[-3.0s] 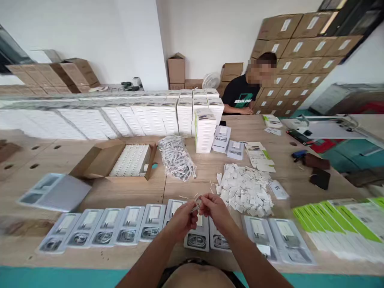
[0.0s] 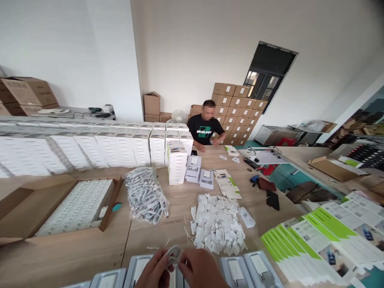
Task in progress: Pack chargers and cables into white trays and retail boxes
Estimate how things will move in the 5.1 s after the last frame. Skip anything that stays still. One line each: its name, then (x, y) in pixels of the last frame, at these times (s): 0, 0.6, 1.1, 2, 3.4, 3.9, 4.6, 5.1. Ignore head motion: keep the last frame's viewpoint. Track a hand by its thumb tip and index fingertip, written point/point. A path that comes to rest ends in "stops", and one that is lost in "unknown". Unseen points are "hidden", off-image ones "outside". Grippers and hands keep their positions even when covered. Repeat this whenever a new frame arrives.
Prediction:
coiled white cable: (174, 255) (169, 252) (165, 246) (180, 271) outside stops
coiled white cable: hidden hidden hidden hidden hidden hidden (141, 220) (179, 250)
left hand: (171, 249)/(174, 257) (168, 247)/(173, 251) (167, 244)/(173, 249) (180, 262)/(184, 270) outside unknown
right hand: (185, 261)/(183, 266) (176, 241)/(175, 249) (177, 237)/(175, 246) (188, 265)/(188, 264) unknown

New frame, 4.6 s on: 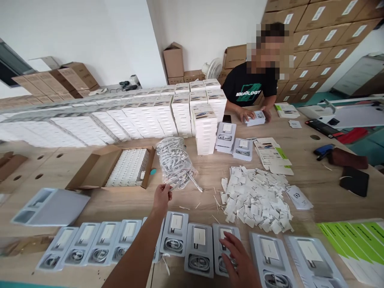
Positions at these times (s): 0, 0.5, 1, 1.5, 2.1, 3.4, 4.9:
coiled white cable: (169, 188) (203, 228) (204, 230) (199, 241) (202, 230) (198, 231) (204, 241)
left hand: (172, 182)/(172, 187) (197, 230)/(197, 238) (199, 228)/(199, 241) (195, 233)/(199, 245) (197, 226)/(201, 236) (191, 232)/(199, 232) (205, 244)/(210, 238)
right hand: (226, 253)/(221, 239) (210, 226)/(206, 225) (214, 232)/(214, 239) (202, 235)/(200, 243) (206, 228)/(202, 236) (208, 235)/(208, 240) (208, 238)/(212, 233)

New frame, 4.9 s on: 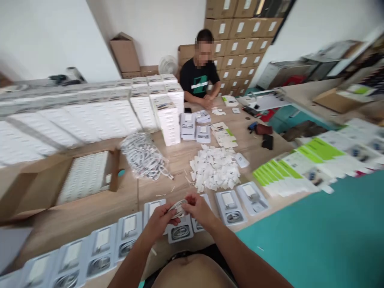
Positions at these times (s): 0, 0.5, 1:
coiled white cable: (178, 209) (262, 201) (258, 203)
left hand: (179, 210)/(183, 206) (194, 214)/(193, 210) (224, 211)/(224, 209)
right hand: (181, 205)/(184, 201) (270, 198)/(269, 200) (266, 200)/(265, 201)

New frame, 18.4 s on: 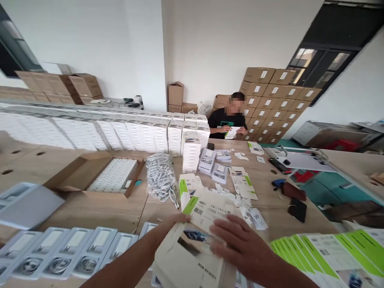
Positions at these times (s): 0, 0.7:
left hand: (189, 215)/(201, 211) (184, 215)/(188, 207)
right hand: (230, 251)/(212, 247) (206, 238)/(215, 243)

